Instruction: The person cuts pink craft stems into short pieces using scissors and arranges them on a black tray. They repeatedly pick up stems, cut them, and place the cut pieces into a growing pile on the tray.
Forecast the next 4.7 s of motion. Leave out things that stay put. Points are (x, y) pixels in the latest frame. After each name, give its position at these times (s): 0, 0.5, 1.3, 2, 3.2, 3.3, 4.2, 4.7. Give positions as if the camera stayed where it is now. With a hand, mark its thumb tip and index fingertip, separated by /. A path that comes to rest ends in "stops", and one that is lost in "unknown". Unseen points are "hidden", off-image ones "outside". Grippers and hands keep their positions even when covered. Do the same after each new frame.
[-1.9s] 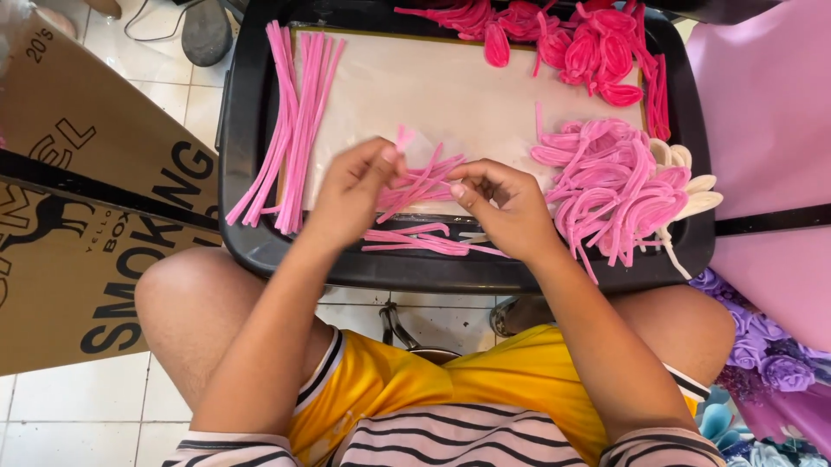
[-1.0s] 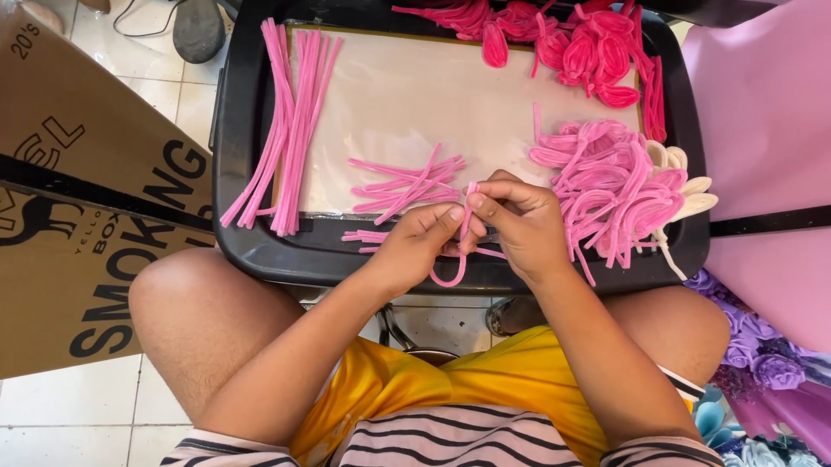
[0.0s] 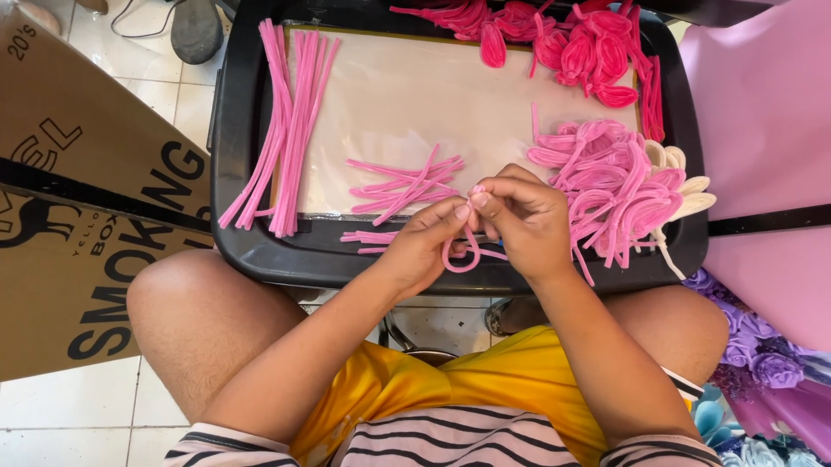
pink craft stem: (461, 246) (538, 206) (462, 156) (453, 182) (453, 239) (453, 240) (441, 231) (455, 237)
left hand: (469, 204)/(480, 217) (489, 247)/(474, 279) (444, 200)/(464, 217) (440, 208)/(462, 206) (443, 213)/(465, 234) (442, 212)/(463, 236) (433, 198)/(461, 197) (458, 222)/(477, 238)
right hand: (475, 191)/(472, 192) (583, 160)/(580, 155) (502, 200)/(503, 178) (449, 223)/(438, 224) (456, 219)/(457, 218) (456, 217)/(456, 217) (460, 223)/(460, 225) (464, 216)/(465, 219)

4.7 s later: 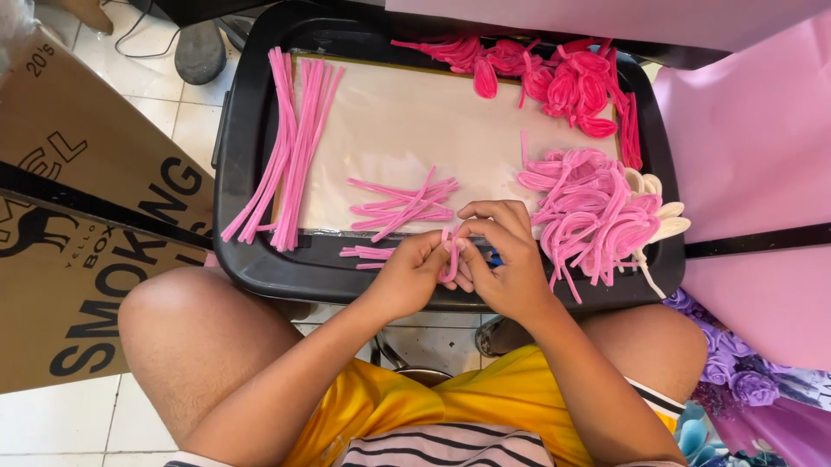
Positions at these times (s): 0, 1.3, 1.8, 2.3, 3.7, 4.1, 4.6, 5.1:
pink craft stem: (451, 256) (450, 256) (452, 245) (444, 211) (384, 154) stops
left hand: (453, 242)/(471, 257) (451, 236)/(466, 254) (452, 239)/(451, 255) (441, 210)/(446, 222) (376, 199)/(379, 195) (369, 198)/(375, 197) (345, 201)/(354, 197) (355, 198)/(366, 195)
right hand: (460, 235)/(461, 238) (458, 230)/(458, 233) (453, 238)/(458, 231) (472, 229)/(485, 196) (463, 269)/(461, 267) (472, 256)/(468, 252) (470, 254)/(464, 250) (467, 249)/(460, 243)

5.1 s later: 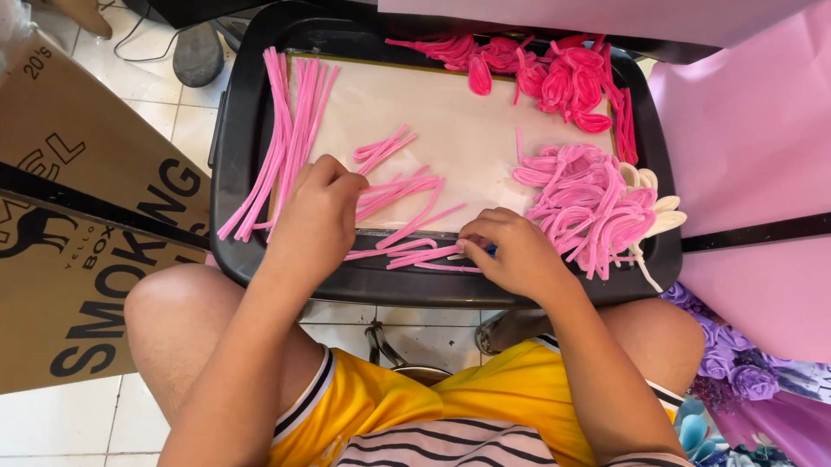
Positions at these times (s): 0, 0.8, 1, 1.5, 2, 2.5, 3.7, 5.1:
pink craft stem: (379, 197) (483, 222) (480, 228) (489, 233) (463, 242) (466, 253) (438, 226) (364, 137)
pink craft stem: (386, 153) (386, 153) (386, 153) (386, 153) (386, 153) (386, 153) (386, 153) (491, 211)
left hand: (352, 194)/(363, 192) (463, 245)/(472, 235) (462, 246)/(472, 236) (484, 278)/(505, 259) (467, 245)/(464, 222) (469, 256)/(461, 240) (442, 214)/(459, 223) (456, 259)/(460, 248)
right hand: (464, 244)/(457, 239) (487, 201)/(462, 199) (492, 202)/(469, 214) (495, 198)/(474, 209) (462, 231)/(474, 268) (462, 248)/(472, 277) (443, 237)/(446, 280) (500, 196)/(479, 197)

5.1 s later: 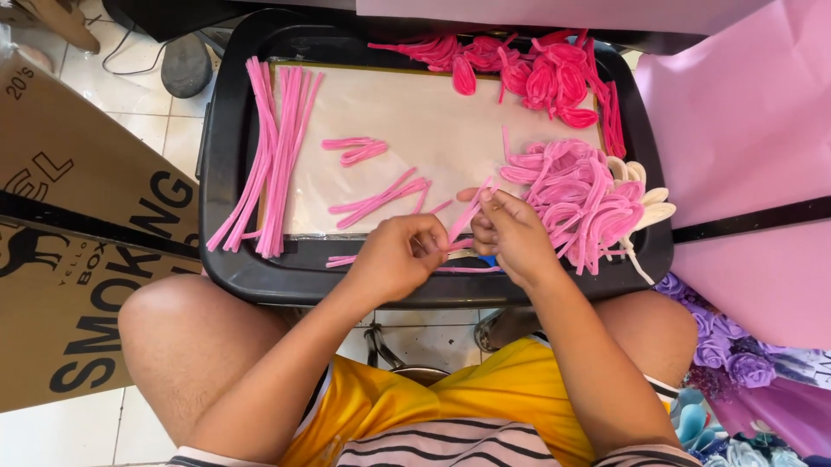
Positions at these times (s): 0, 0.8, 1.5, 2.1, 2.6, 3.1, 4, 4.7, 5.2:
pink craft stem: (469, 211) (452, 232) (451, 258) (443, 235) (458, 254) (459, 248) (351, 125) stops
pink craft stem: (427, 205) (427, 205) (427, 205) (427, 205) (427, 205) (427, 205) (407, 217) (442, 234) (455, 235)
left hand: (443, 260)/(446, 248) (451, 253)/(452, 242) (444, 259)/(448, 258) (435, 216)/(444, 214) (460, 257)/(459, 282) (458, 249)/(442, 283) (408, 240)/(396, 217) (449, 256)/(450, 266) (454, 260)/(461, 272)
right hand: (484, 195)/(463, 196) (451, 223)/(442, 246) (454, 261)/(454, 276) (463, 226)/(439, 212) (466, 232)/(437, 220) (462, 235)/(429, 221) (475, 211)/(448, 219) (449, 214)/(452, 238) (471, 209)/(464, 219)

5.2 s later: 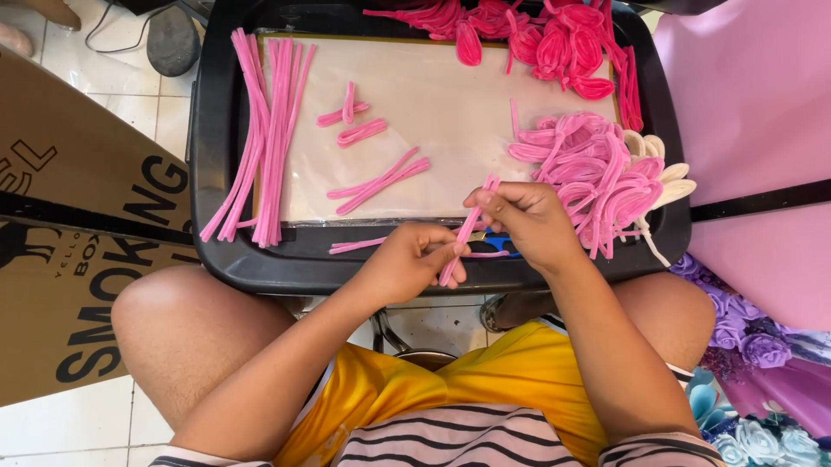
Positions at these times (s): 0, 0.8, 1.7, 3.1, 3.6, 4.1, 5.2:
pink craft stem: (466, 230) (470, 226) (463, 236) (444, 231) (436, 227) hidden (332, 131)
pink craft stem: (378, 183) (378, 183) (378, 183) (378, 183) (378, 183) (378, 183) (424, 199)
pink craft stem: (383, 185) (383, 185) (383, 185) (383, 185) (383, 185) (383, 185) (448, 194)
left hand: (462, 246)/(469, 259) (463, 248)/(466, 245) (463, 240)/(459, 236) (455, 234)/(455, 222) (450, 235)/(447, 219) (361, 140)/(359, 110) (416, 204)/(418, 195)
right hand: (479, 192)/(472, 203) (459, 208)/(472, 236) (474, 235)/(456, 249) (462, 232)/(472, 264) (449, 226)/(451, 278) (456, 206)/(435, 226) (453, 181)/(450, 183)

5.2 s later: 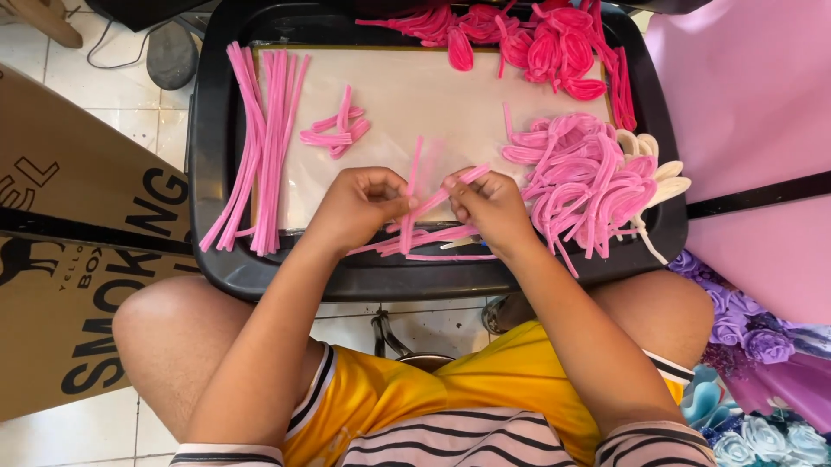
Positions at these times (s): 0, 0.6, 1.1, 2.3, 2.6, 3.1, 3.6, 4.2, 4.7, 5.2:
pink craft stem: (412, 201) (436, 218) (448, 232) (448, 222) (455, 230) (453, 217) (452, 198) (454, 183) (447, 189) (391, 127)
pink craft stem: (441, 196) (420, 171) stops
left hand: (411, 207)/(412, 198) (438, 223)/(437, 207) (452, 250)/(458, 233) (454, 236)/(450, 226) (457, 242)/(452, 228) (453, 230)/(448, 227) (451, 217)/(444, 216) (455, 217)/(450, 236) (450, 213)/(446, 243) (388, 164)/(401, 168)
right hand: (447, 183)/(445, 186) (459, 193)/(444, 180) (453, 196)/(438, 194) (449, 219)/(448, 238) (459, 227)/(464, 248) (453, 219)/(453, 238) (453, 201)/(433, 208) (459, 187)/(438, 206) (451, 188)/(434, 209) (449, 184)/(434, 172)

